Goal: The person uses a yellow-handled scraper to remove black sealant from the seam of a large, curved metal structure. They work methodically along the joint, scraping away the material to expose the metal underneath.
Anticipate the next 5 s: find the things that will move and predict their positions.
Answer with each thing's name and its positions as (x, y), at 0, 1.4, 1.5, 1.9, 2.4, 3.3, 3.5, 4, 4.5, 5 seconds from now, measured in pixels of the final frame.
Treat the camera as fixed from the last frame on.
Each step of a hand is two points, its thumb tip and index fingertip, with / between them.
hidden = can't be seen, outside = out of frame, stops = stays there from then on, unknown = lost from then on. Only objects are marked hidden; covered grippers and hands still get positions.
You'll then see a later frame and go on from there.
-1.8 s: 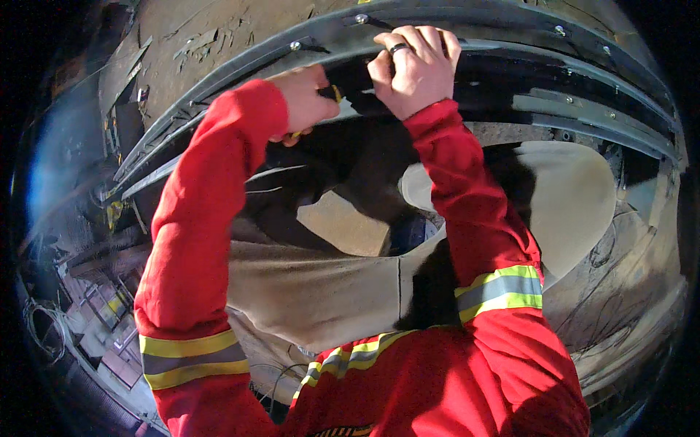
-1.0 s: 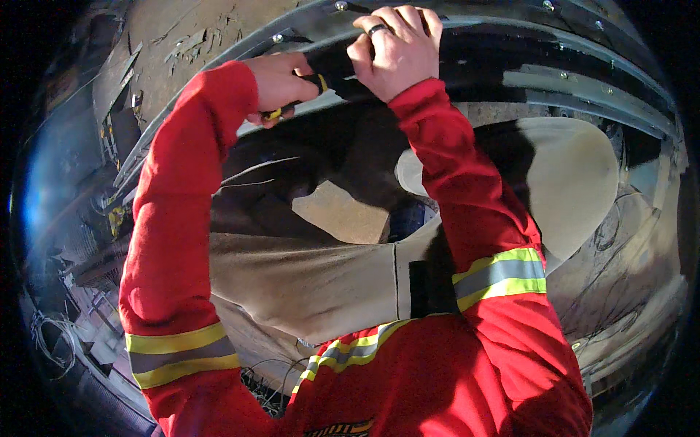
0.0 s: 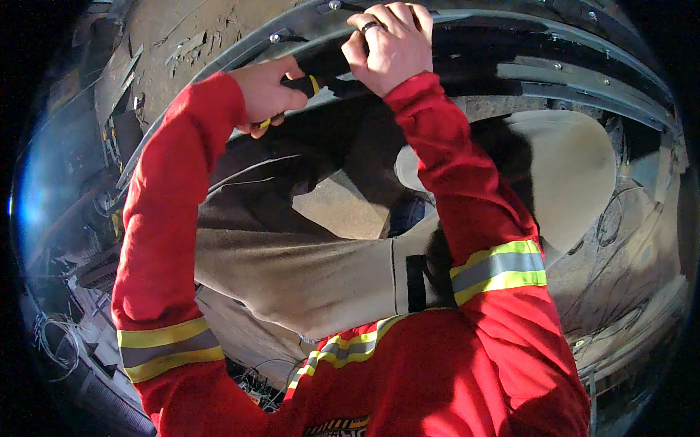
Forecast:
yellow and black utility knife scraper: (293, 94) (298, 106) (297, 105) (299, 107) (306, 114) (311, 124) (311, 119) (322, 128) (330, 127) (341, 129)
left hand: (301, 105)/(299, 83) (305, 112)/(305, 83) (305, 114)/(304, 85) (305, 121)/(302, 89) (317, 128)/(300, 94) (329, 135)/(304, 102) (328, 131)/(303, 96) (334, 150)/(312, 116) (350, 155)/(318, 117) (358, 156)/(323, 123)

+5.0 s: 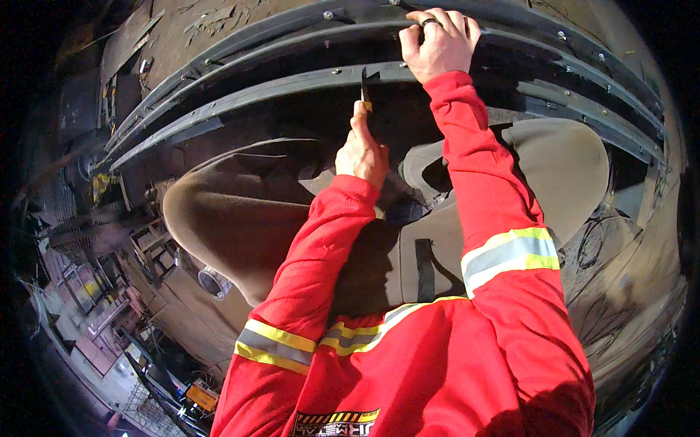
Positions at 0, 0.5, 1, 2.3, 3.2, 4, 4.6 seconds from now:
yellow and black utility knife scraper: (366, 115) (375, 116) (353, 129) (264, 49) (336, 61) (340, 49) (341, 49)
left hand: (377, 144)/(352, 104) (383, 146)/(363, 107) (369, 154)/(337, 125) (263, 73)/(247, 52) (341, 70)/(338, 47) (346, 53)/(339, 40) (346, 51)/(344, 35)
right hand: (413, 26)/(413, 19) (415, 26)/(415, 18) (421, 75)/(402, 10) (419, 24)/(405, 1) (346, 56)/(326, 60) (349, 46)/(329, 48) (348, 45)/(328, 43)

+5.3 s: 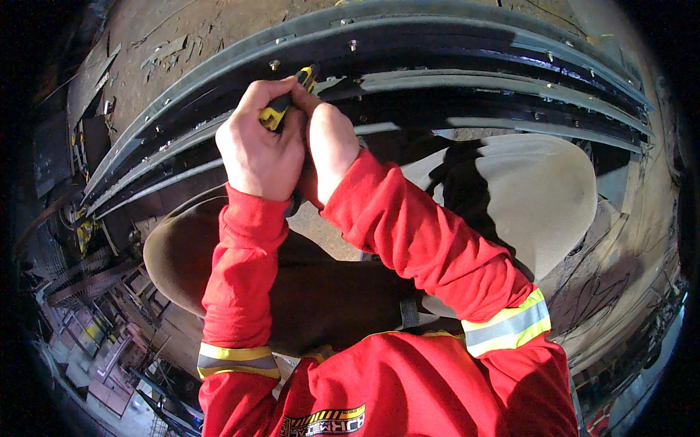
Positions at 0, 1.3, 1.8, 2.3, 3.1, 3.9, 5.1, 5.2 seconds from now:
yellow and black utility knife scraper: (288, 97) (270, 87) (268, 83) (265, 83) (259, 77) (241, 69) (273, 87) (289, 81)
left hand: (292, 108)/(291, 84) (275, 91)/(269, 75) (271, 89)/(266, 74) (271, 88)/(263, 73) (266, 79)/(256, 66) (247, 69)/(238, 57) (271, 124)/(263, 86) (282, 117)/(274, 79)
right hand: (293, 91)/(270, 90) (282, 68)/(262, 72) (277, 65)/(257, 73) (275, 64)/(255, 73) (269, 60)/(253, 67) (258, 51)/(242, 65) (320, 55)/(322, 33) (324, 48)/(322, 29)

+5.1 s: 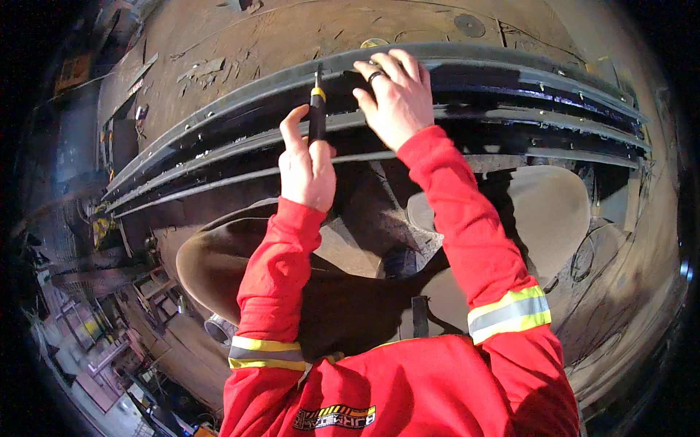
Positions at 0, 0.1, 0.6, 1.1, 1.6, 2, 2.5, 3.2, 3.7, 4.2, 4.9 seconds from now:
yellow and black utility knife scraper: (317, 113) (330, 109) (338, 116) (339, 118) (341, 116) (343, 118) (341, 117) (341, 116) (340, 106) (324, 132) (318, 112)
left hand: (313, 143)/(308, 110) (323, 138)/(318, 106) (337, 144)/(326, 112) (337, 144)/(328, 111) (341, 146)/(330, 113) (339, 147)/(331, 113) (335, 145)/(331, 112) (337, 142)/(333, 108) (339, 128)/(332, 102) (318, 162)/(313, 131) (315, 139)/(318, 111)
right hand: (356, 90)/(358, 72) (358, 85)/(357, 68) (355, 76)/(355, 70) (353, 75)/(354, 70) (353, 74)/(352, 71) (354, 75)/(350, 71) (359, 78)/(345, 71) (357, 78)/(344, 72) (358, 78)/(345, 72) (358, 77)/(346, 70) (328, 105)/(314, 103)

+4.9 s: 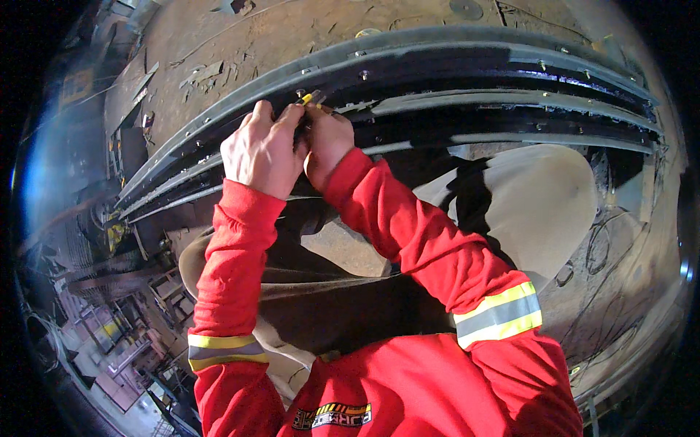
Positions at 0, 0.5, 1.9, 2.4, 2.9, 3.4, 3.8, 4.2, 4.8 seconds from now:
yellow and black utility knife scraper: (300, 111) (300, 106) (294, 95) (277, 83) (269, 75) (207, 19) (234, 165) (279, 184) (319, 161)
left hand: (297, 139)/(297, 111) (294, 137)/(300, 109) (291, 116)/(291, 93) (280, 98)/(280, 74) (271, 89)/(271, 66) (192, 49)/(193, 13) (236, 193)/(227, 174) (277, 203)/(274, 170) (317, 178)/(319, 148)
right hand: (312, 102)/(297, 102) (306, 104)/(299, 97) (301, 91)/(293, 83) (287, 81)/(284, 72) (284, 81)/(280, 70) (226, 22)/(210, 27) (358, 32)/(380, 31) (375, 47)/(388, 35) (374, 54)/(383, 48)

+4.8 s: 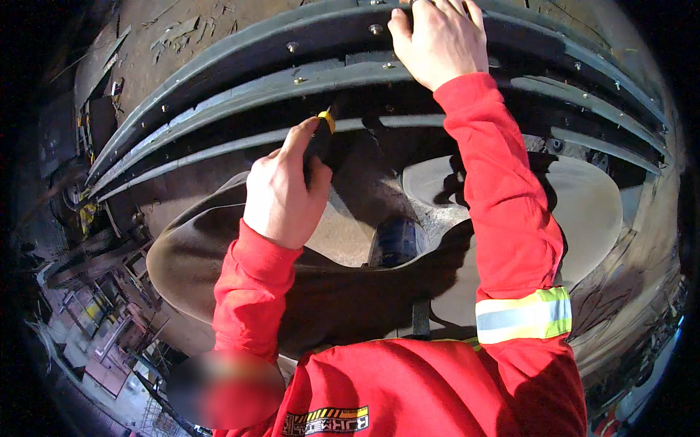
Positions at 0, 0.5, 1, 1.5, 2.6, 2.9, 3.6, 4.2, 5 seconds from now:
yellow and black utility knife scraper: (318, 138) (325, 125) (329, 114) (341, 109) (335, 113) (333, 114) (332, 110) (335, 108) (340, 106)
left hand: (314, 158)/(319, 120) (321, 143)/(323, 108) (325, 123)/(323, 98) (345, 120)/(334, 99) (339, 123)/(333, 92) (340, 127)/(330, 97) (312, 129)/(324, 92) (297, 136)/(327, 92) (299, 134)/(336, 84)

